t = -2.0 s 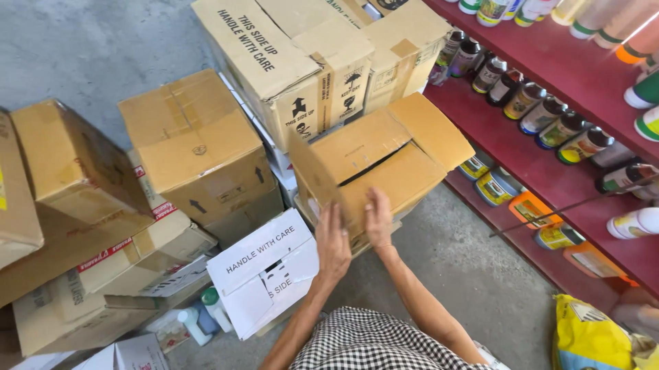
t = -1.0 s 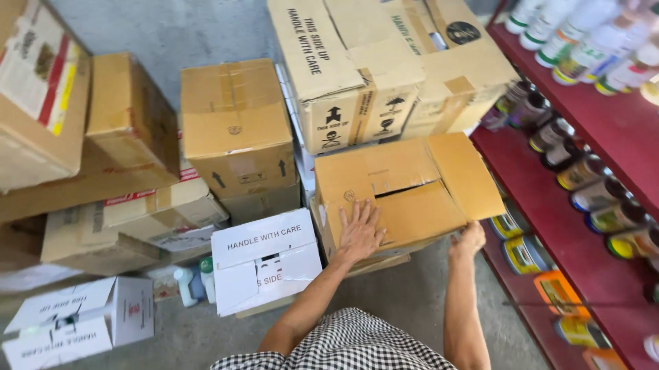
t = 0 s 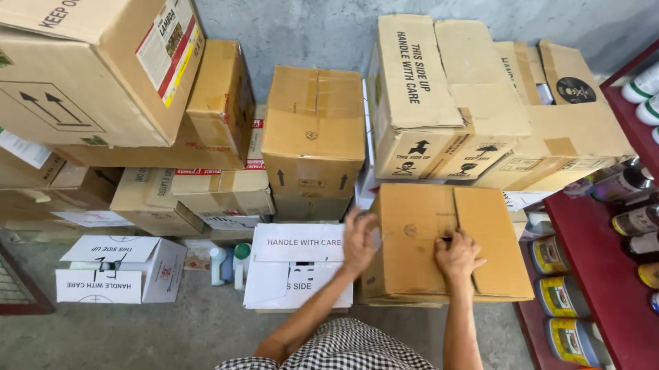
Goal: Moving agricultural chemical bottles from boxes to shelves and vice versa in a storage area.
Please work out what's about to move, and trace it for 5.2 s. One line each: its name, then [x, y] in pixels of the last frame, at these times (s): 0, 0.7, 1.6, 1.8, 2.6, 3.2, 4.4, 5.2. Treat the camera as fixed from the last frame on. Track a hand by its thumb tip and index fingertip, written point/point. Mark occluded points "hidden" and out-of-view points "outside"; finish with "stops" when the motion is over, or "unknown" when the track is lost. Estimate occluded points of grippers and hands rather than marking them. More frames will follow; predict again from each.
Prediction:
brown cardboard box with loose flaps: [445, 243] [454, 232] stops
brown cardboard box of white bottles: [315, 128] [315, 124] [312, 123] [313, 132] [312, 131] [311, 130] [313, 132] [297, 128]
left hand: [367, 231]/[371, 215] [280, 145]/[265, 125] [298, 151]/[290, 141] [312, 158]/[311, 146] [322, 143]/[319, 138] [347, 145]/[351, 124] [276, 141]/[274, 127] [277, 141]/[273, 127]
right hand: [437, 240]/[448, 233] [346, 207]/[349, 193] [326, 151]/[331, 143] [326, 153]/[333, 146] [345, 153]/[348, 141] [354, 150]/[367, 144] [364, 148]/[367, 158] [276, 147]/[285, 155]

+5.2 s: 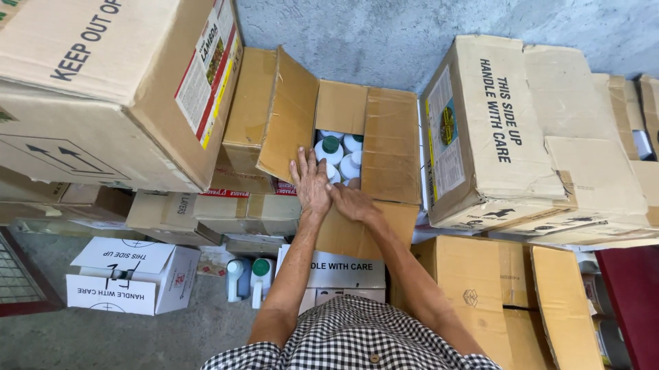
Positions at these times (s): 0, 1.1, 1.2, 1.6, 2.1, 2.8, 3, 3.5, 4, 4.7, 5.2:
brown cardboard box of white bottles: [350, 164] [358, 167] [359, 166] [360, 164] [362, 162] [360, 155] [353, 158] [353, 158] [353, 158] [353, 158] hidden
white bottle with white cap and green-yellow label: [380, 142] [380, 142] [380, 142] [380, 142] [380, 145] [398, 116] [399, 137] [394, 190] [439, 248] [540, 358] outside
left hand: [325, 177]/[322, 158] [329, 173]/[327, 163] [330, 172]/[327, 163] [329, 170]/[327, 159] [330, 169]/[328, 160] [334, 168]/[330, 161] [346, 167]/[333, 148] [357, 203]/[390, 200] [410, 262]/[444, 270] outside outside
right hand: [327, 188]/[333, 193] [405, 129]/[402, 130] [404, 119]/[403, 106] [398, 107]/[406, 84] [374, 118]/[380, 107] [402, 100]/[423, 85] [419, 107]/[438, 93] [389, 171]/[401, 153] [478, 276]/[495, 245] outside outside

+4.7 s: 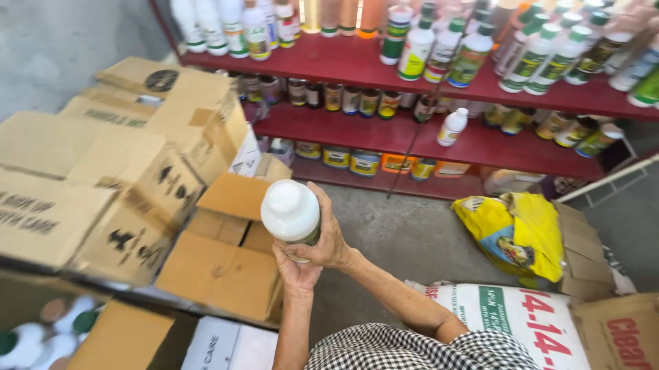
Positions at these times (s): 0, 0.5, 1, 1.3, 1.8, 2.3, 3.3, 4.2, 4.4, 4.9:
white bottle with white cap and green-yellow label: [292, 218] [403, 180] [451, 149] [466, 114] [480, 105] [496, 85] [499, 48] [491, 45] [486, 45] [490, 55]
left hand: [277, 235]/[297, 212] [376, 190]/[393, 182] [425, 146]/[447, 148] [442, 104]/[462, 109] [456, 97]/[474, 105] [469, 81]/[486, 85] [492, 77]/[481, 60] [489, 64]/[483, 51] [490, 68]/[486, 53] [487, 90]/[491, 67]
right hand: [287, 253]/[312, 185] [394, 202]/[435, 158] [438, 151]/[478, 124] [451, 110]/[487, 92] [466, 94]/[499, 81] [490, 73]/[517, 61] [491, 47]/[518, 27] [489, 55]/[495, 51] [487, 52]/[490, 48] [482, 76]/[490, 63]

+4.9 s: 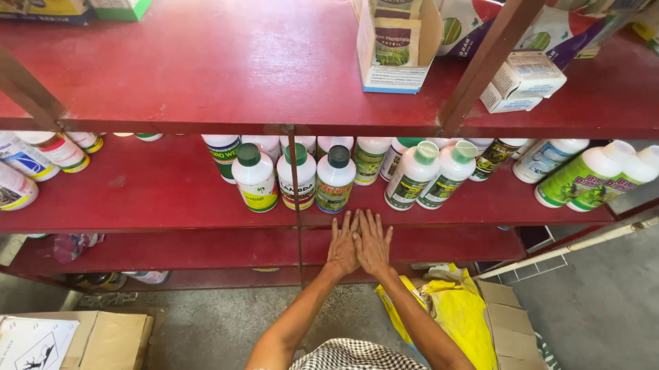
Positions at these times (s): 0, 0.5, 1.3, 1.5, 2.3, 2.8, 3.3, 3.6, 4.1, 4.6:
left hand: [366, 247]/[363, 215] [344, 281]/[340, 251] [263, 355]/[242, 334] outside outside outside outside unknown
right hand: [354, 233]/[361, 211] [343, 277]/[347, 252] [263, 354]/[253, 326] outside outside outside outside outside unknown

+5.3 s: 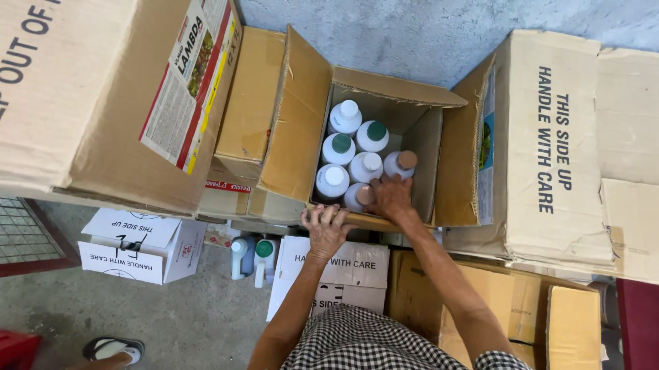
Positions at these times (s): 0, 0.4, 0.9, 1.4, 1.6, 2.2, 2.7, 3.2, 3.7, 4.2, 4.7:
brown cardboard box of white bottles: [376, 149] [378, 150] [376, 149] [378, 149] [381, 155] [367, 163] stops
white 2,4-D bottle with tan cap: [360, 197] [356, 194] [357, 192] [370, 190] [380, 189] [390, 234] [382, 239] [391, 277] outside outside outside
left hand: [356, 222]/[345, 210] [355, 222]/[346, 209] [355, 223]/[346, 209] [354, 223]/[345, 209] [354, 226]/[345, 211] [397, 254]/[366, 204] [393, 255]/[356, 208] [400, 288]/[363, 242] outside/[465, 351] outside outside
right hand: [365, 212]/[373, 185] [358, 207]/[363, 184] [360, 200]/[366, 181] [372, 186]/[387, 168] [387, 185]/[408, 166] [394, 240]/[410, 204] [369, 241]/[408, 236] [391, 284]/[426, 282] outside outside outside

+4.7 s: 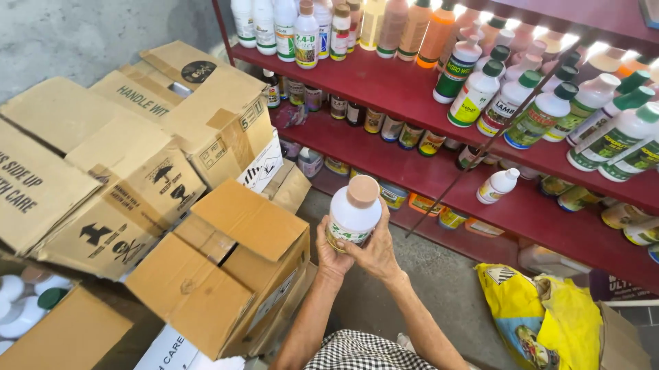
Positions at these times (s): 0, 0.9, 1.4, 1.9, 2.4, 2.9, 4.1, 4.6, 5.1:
white 2,4-D bottle with tan cap: [353, 215] [379, 101] [381, 70] [361, 48] [332, 23] [325, 18] stops
left hand: [322, 216]/[347, 207] [350, 128]/[372, 125] [356, 110]/[353, 110] [361, 97]/[340, 77] [334, 69]/[319, 51] [321, 60]/[314, 47] [349, 97]/[346, 81] [359, 124]/[353, 111] [356, 137]/[346, 126]
right hand: [339, 244]/[376, 193] [368, 129]/[393, 100] [370, 94]/[391, 70] [350, 74]/[372, 50] [325, 49]/[347, 30] [321, 54]/[339, 37] [349, 94]/[352, 75] [361, 118]/[365, 101] [360, 138]/[363, 119]

